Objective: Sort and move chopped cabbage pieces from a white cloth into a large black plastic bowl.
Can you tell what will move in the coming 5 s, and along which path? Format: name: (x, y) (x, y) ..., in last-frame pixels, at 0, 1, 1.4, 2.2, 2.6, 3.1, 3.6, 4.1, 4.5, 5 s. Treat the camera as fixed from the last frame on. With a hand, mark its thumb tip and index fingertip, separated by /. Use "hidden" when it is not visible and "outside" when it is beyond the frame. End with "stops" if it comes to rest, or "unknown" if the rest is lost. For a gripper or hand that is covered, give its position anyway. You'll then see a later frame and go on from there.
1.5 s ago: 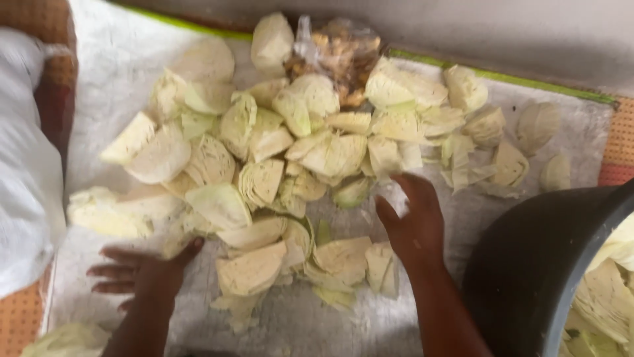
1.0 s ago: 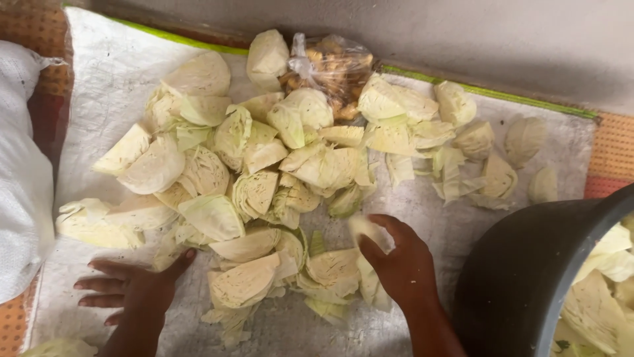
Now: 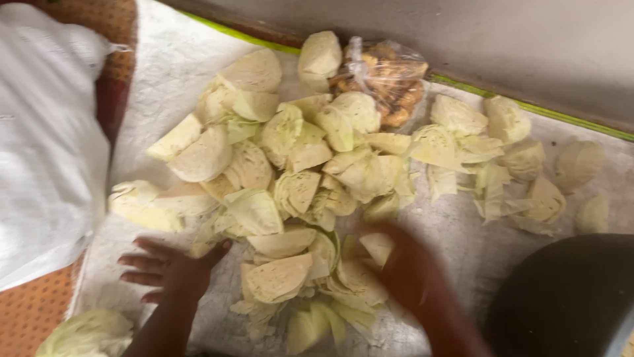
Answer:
leafy pale cabbage chunk: (142, 205) (142, 205) (142, 205) (142, 205) (142, 205) (142, 205) (142, 205) (114, 189) (119, 199) hidden
broad cabbage wedge: (253, 71) (253, 71) (253, 71) (233, 102) (270, 227) hidden hidden hidden hidden hidden
smooth white cabbage wedge: (201, 155) (201, 155) (201, 155) (201, 155) (215, 212) (214, 199) stops
left hand: (224, 244)/(131, 246) (230, 244)/(136, 248) (232, 248)/(138, 252) (233, 252)/(143, 252) (154, 312)/(142, 288) (151, 305)/(135, 284) (189, 230)/(128, 227) (141, 186)/(80, 182) (141, 202)/(117, 184) (291, 284)/(303, 247)
right hand: (348, 261)/(357, 238) (256, 100)/(279, 83) (278, 204)/(284, 175) (194, 128)/(219, 94) (267, 230)/(287, 202) (312, 86)/(297, 59) (324, 245)/(336, 211) (315, 243)/(330, 210) (316, 243)/(329, 210) (332, 239)/(345, 206)

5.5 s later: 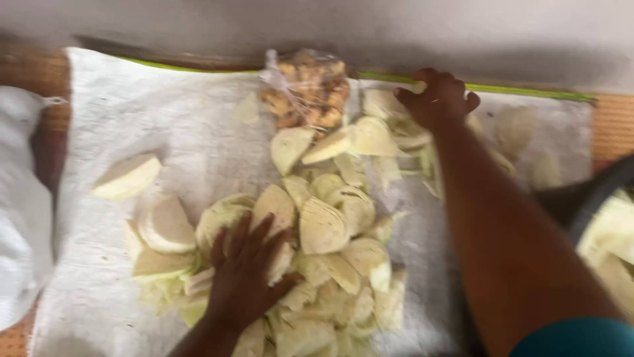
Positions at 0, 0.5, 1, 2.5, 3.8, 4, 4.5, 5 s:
small cabbage wedge: (546, 172) (546, 172) (546, 172) (546, 172) (546, 172) (530, 170) (434, 173) (306, 187)
oval cabbage wedge: (515, 129) (515, 129) (515, 129) (485, 123) hidden hidden hidden hidden
cream cabbage wedge: (384, 104) (372, 156) (379, 184) (379, 184) (379, 184) (379, 184) (379, 184) hidden
left hand: (296, 280)/(281, 232) (299, 284)/(286, 241) (295, 284)/(286, 247) (301, 285)/(294, 252) (285, 281)/(278, 244) (271, 286)/(263, 246) (277, 281)/(270, 241) (272, 277)/(261, 240)
right hand: (397, 94)/(414, 79) (362, 167)/(388, 150) (423, 142)/(449, 142) (459, 126)/(511, 111) (552, 164)/(563, 133) (563, 186)/(589, 162) (508, 172)/(493, 159) (323, 169)/(332, 144)

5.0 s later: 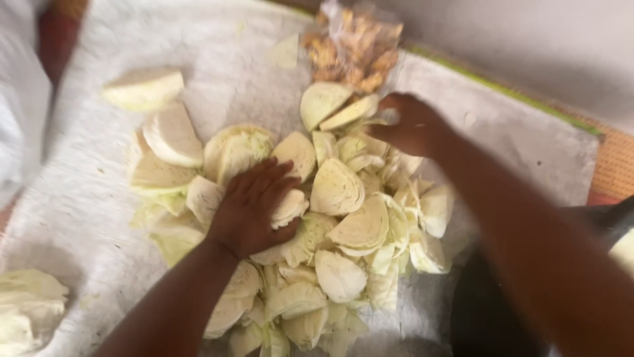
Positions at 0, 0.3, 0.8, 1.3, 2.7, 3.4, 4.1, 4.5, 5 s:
pointed cabbage wedge: hidden hidden (389, 320) (389, 320) (389, 320) (389, 320) (389, 320) (384, 294) (441, 278)
left hand: (295, 221)/(296, 180) (288, 148)/(259, 89) (266, 135)/(250, 101) (263, 341)/(260, 290) (81, 356)/(54, 304) (177, 268)/(162, 236) (176, 260)/(159, 227) (209, 285)/(208, 241) (356, 332)/(338, 282)
right hand: (369, 130)/(381, 111) (319, 136)/(333, 129) (380, 143)/(371, 139) outside/(456, 303) outside (246, 332)/(273, 297) (262, 350)/(280, 269) (366, 316)/(383, 268) (458, 333)/(451, 273)

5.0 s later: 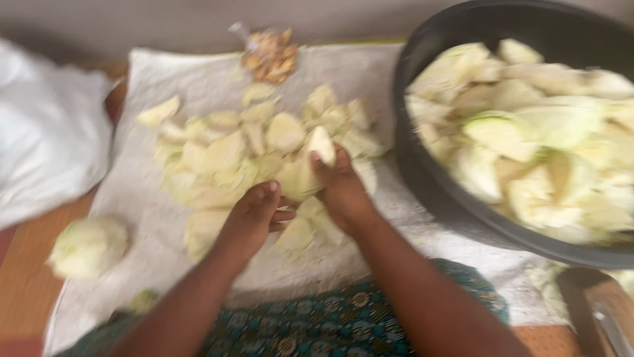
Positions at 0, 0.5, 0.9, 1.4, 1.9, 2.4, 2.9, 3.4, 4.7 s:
pointed cabbage wedge: (319, 149) (471, 78) (448, 94) (448, 94) (448, 94) (448, 94) hidden hidden hidden
cut cabbage wedge: hidden hidden hidden hidden (266, 218) (281, 179) (442, 101) (427, 100) (427, 100)
angular cabbage piece: hidden hidden hidden hidden (308, 207) (325, 163) (487, 32) hidden hidden
left hand: (278, 190)/(276, 185) (399, 93)/(384, 73) (278, 165)/(274, 161) (286, 249)/(294, 212) (275, 236)/(255, 206) (267, 168)/(274, 172) (427, 109)/(408, 77) (380, 121)/(368, 96) (261, 228)/(259, 207)
right hand: (317, 154)/(320, 142) (467, 75)/(494, 65) (361, 90)/(357, 81) (302, 239)/(317, 203) (316, 229)/(315, 193) (316, 184)/(321, 141) (469, 54)/(507, 15) (469, 63)/(475, 72) (294, 222)/(290, 197)

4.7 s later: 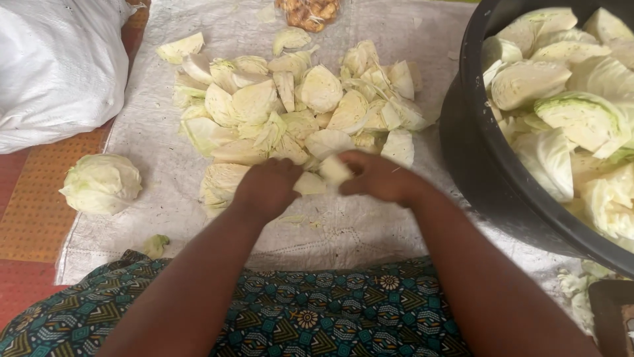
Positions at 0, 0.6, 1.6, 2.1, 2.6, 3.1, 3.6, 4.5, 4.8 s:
thin cabbage wedge: (309, 183) (313, 166) (521, 70) hidden hidden hidden hidden hidden hidden
short cabbage wedge: (336, 171) (352, 151) outside hidden hidden hidden hidden hidden hidden
thick cabbage wedge: (223, 185) (223, 185) (223, 185) (248, 177) (256, 171) (292, 134) (539, 67) (525, 83) (525, 83)
veined cabbage wedge: hidden hidden hidden (328, 142) (325, 130) (403, 100) outside (607, 64) (583, 53)
left hand: (297, 194)/(297, 172) (324, 187)/(308, 168) (417, 112)/(414, 82) (256, 187)/(244, 146) (246, 184)/(245, 156) (272, 112)/(270, 104) (540, 77)/(522, 23) (282, 161)/(276, 145) (261, 207)/(251, 168)
right hand: (337, 194)/(333, 166) (359, 152)/(347, 128) outside (334, 113)/(335, 92) (332, 155)/(331, 110) (427, 93)/(409, 76) outside (573, 45)/(584, 31) (428, 58)/(422, 50)

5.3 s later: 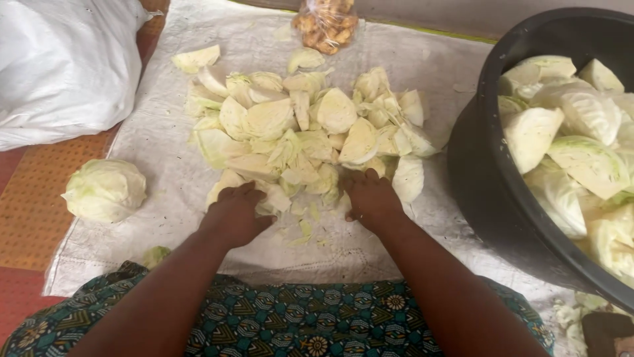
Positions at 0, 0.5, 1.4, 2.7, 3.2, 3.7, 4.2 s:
large layered cabbage wedge: hidden (404, 159) (408, 139) outside outside hidden hidden
green cabbage leaf piece: hidden (335, 173) (356, 149) (564, 94) (597, 98) stops
curved cabbage wedge: hidden hidden hidden hidden (387, 143) (387, 143) (378, 171)
whitish cabbage piece: (408, 178) (408, 178) (408, 178) (408, 178) (408, 178) (421, 174) (406, 188)
left hand: (273, 220)/(262, 191) (327, 189)/(322, 169) (351, 157)/(347, 138) (549, 119)/(563, 58) (305, 169)/(309, 118) (290, 194)/(287, 163) (365, 168)/(345, 149)
right hand: (349, 219)/(344, 174) (415, 154)/(415, 136) (443, 124)/(438, 109) outside outside (396, 191)/(421, 154) (400, 193)/(416, 164)

